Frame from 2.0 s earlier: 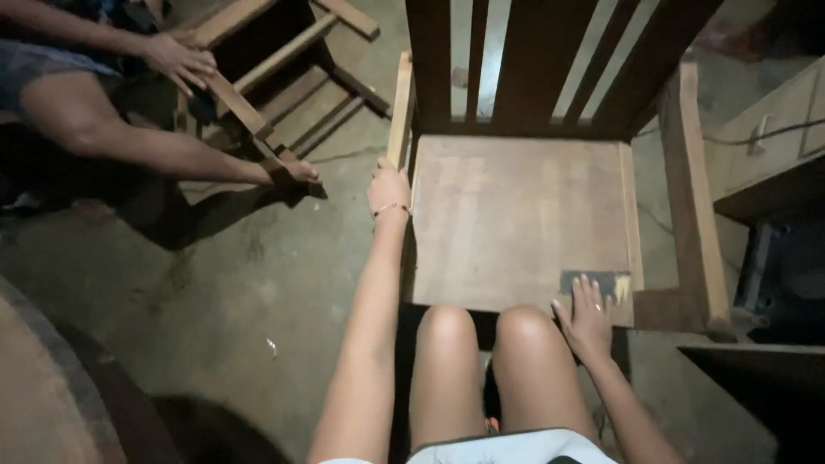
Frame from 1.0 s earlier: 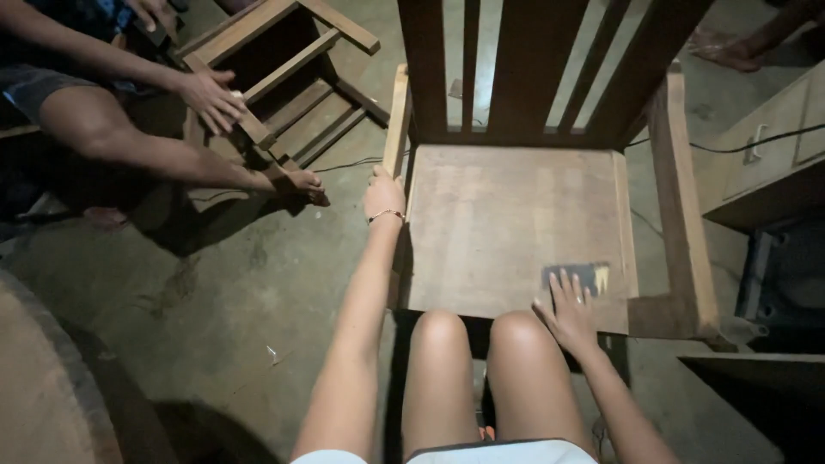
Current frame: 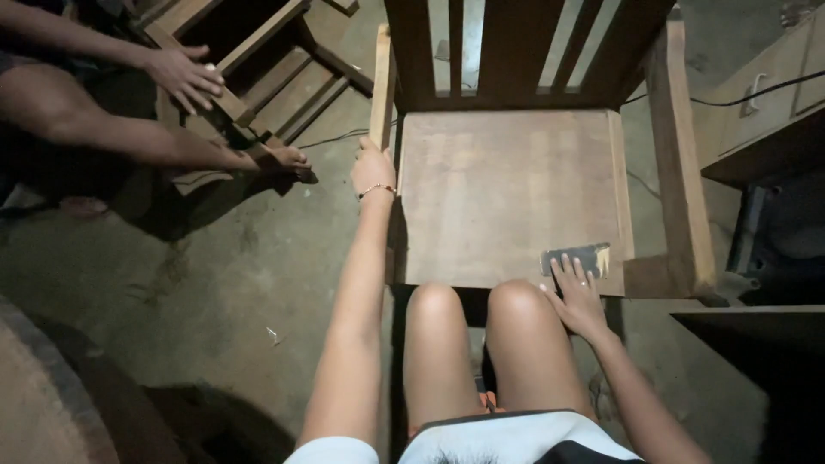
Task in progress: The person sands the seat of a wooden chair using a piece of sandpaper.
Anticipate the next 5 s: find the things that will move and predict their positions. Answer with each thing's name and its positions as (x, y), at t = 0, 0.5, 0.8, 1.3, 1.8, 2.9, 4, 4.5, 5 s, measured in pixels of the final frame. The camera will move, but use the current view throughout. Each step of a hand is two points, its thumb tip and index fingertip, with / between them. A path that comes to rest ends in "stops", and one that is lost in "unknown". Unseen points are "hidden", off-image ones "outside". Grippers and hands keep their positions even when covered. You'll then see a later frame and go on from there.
dark gray sandpaper: (575, 262) (551, 126) (553, 183) (580, 177) (561, 184) (583, 225) (582, 230) (535, 147) (597, 218)
left hand: (389, 151)/(366, 147) (394, 158)/(369, 157) (402, 145)/(377, 145) (403, 152)/(378, 143) (403, 148)/(384, 143) (413, 136)/(395, 133) (410, 143)/(392, 140) stops
right hand: (541, 285)/(553, 259) (505, 136)/(526, 120) (514, 220)/(529, 186) (539, 199)/(552, 176) (523, 210)/(534, 187) (552, 245)/(554, 229) (547, 252)/(554, 232) (500, 172)/(507, 153) (560, 237)/(577, 215)

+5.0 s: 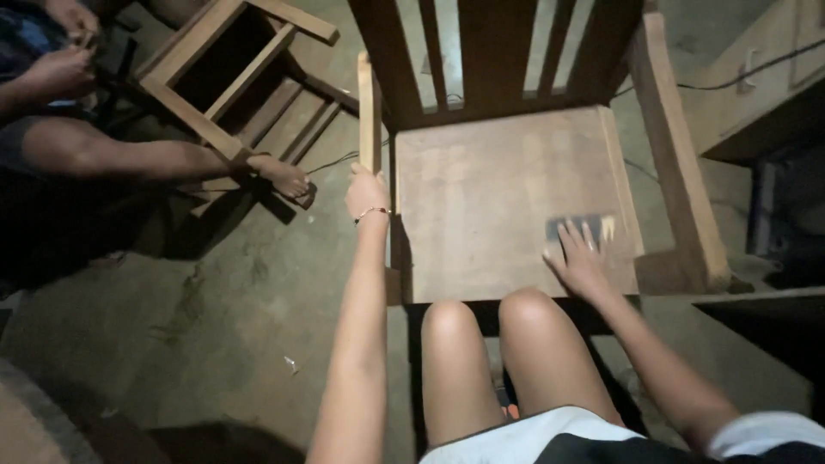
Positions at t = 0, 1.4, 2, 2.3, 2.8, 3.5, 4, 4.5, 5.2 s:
dark gray sandpaper: (580, 231) (550, 177) (547, 166) (513, 183) (545, 205) (575, 260) (446, 186) (618, 188) (548, 181)
left hand: (382, 175)/(361, 173) (385, 174)/(366, 174) (389, 178)/(370, 177) (389, 174)/(372, 174) (390, 175)/(371, 176) (390, 177)/(371, 177) (391, 176)/(372, 177) (397, 175)/(378, 175) (399, 175)/(380, 177)
right hand: (545, 254)/(560, 229) (522, 198)/(534, 176) (511, 192)/(528, 168) (487, 213)/(496, 186) (523, 238)/(527, 209) (548, 289)/(554, 261) (430, 211)/(432, 194) (556, 205)/(575, 192) (514, 203)/(518, 204)

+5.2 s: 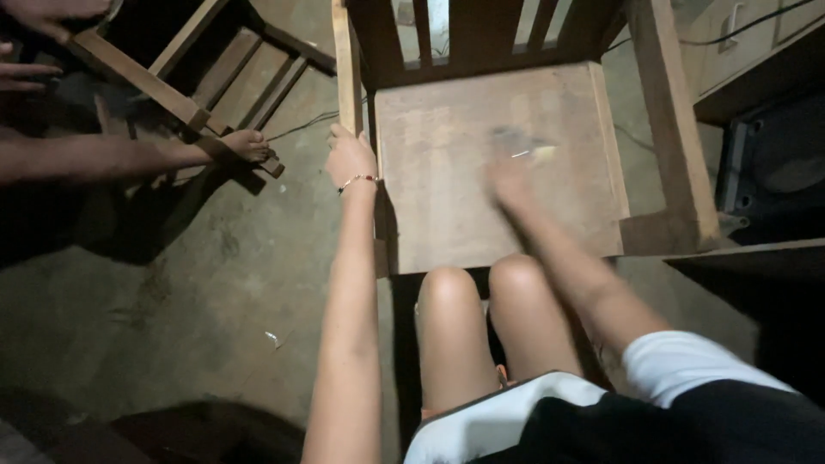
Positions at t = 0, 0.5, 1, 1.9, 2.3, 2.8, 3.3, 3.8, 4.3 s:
dark gray sandpaper: (521, 143) (491, 154) (603, 143) (608, 140) (595, 146) (594, 145) (596, 144) (596, 138) (402, 186)
right hand: (486, 167)/(490, 168) (437, 168)/(460, 149) (569, 137)/(584, 133) (581, 142)/(592, 119) (568, 147)/(586, 129) (567, 148)/(585, 127) (570, 147)/(586, 128) (555, 145)/(578, 125) (391, 208)/(389, 180)

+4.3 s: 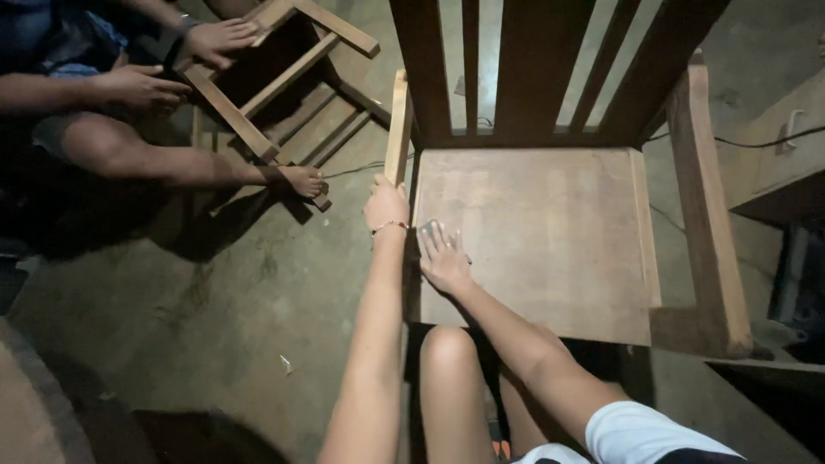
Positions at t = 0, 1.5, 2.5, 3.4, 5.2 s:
dark gray sandpaper: (436, 238) (633, 242) (473, 204) (469, 221) (599, 216)
left hand: (403, 186)/(385, 187) (407, 182)/(390, 181) (415, 186)/(400, 189) (421, 177)/(400, 174) (427, 164)/(403, 159)
right hand: (423, 257)/(425, 231) (608, 248)/(632, 232) (452, 212)/(470, 191) (459, 244)/(469, 225) (565, 239)/(572, 232)

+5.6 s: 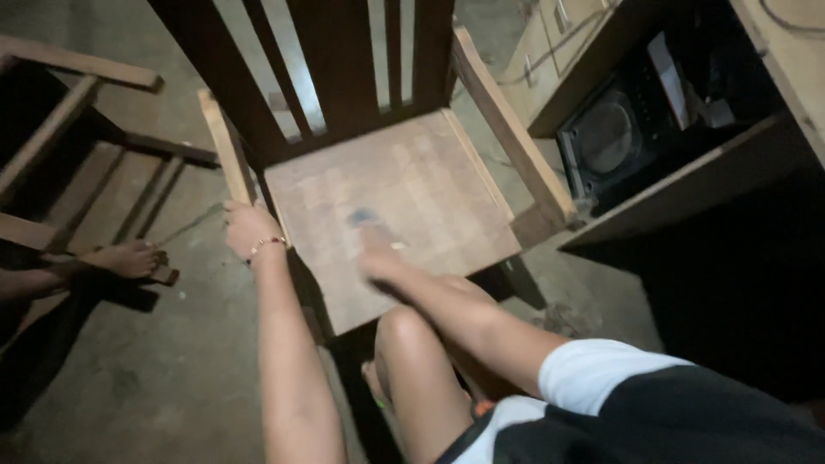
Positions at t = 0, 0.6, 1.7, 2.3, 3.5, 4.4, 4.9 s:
dark gray sandpaper: (367, 226) (421, 206) (312, 260) (365, 224) (338, 212) (358, 219) (340, 223)
left hand: (261, 205)/(237, 213) (253, 205)/(232, 218) (240, 215)/(219, 226) stops
right hand: (359, 256)/(365, 235) (409, 245)/(409, 237) (303, 285)/(299, 263) (365, 246)/(372, 235) (330, 238)/(331, 221) (353, 242)/(353, 230) (335, 254)/(339, 229)

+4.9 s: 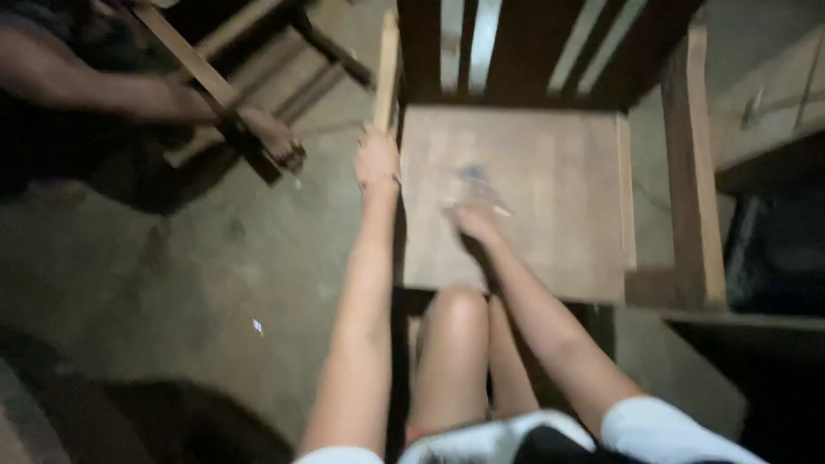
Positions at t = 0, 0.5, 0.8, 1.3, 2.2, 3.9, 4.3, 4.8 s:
dark gray sandpaper: (477, 184) (594, 203) (592, 200) (599, 220) (594, 194) (597, 181) (503, 179) (568, 182)
left hand: (394, 137)/(373, 137) (387, 153)/(364, 144) (383, 160)/(362, 153) (390, 158)/(374, 164) (381, 163)/(368, 160) (394, 167)/(372, 169) (393, 176)/(374, 179) (393, 176)/(373, 178)
right hand: (459, 211)/(472, 189) (556, 218)/(578, 201) (559, 218)/(580, 201) (571, 254)/(590, 225) (555, 244)/(587, 197) (562, 218)/(573, 195) (495, 256)/(515, 245) (534, 219)/(548, 193)

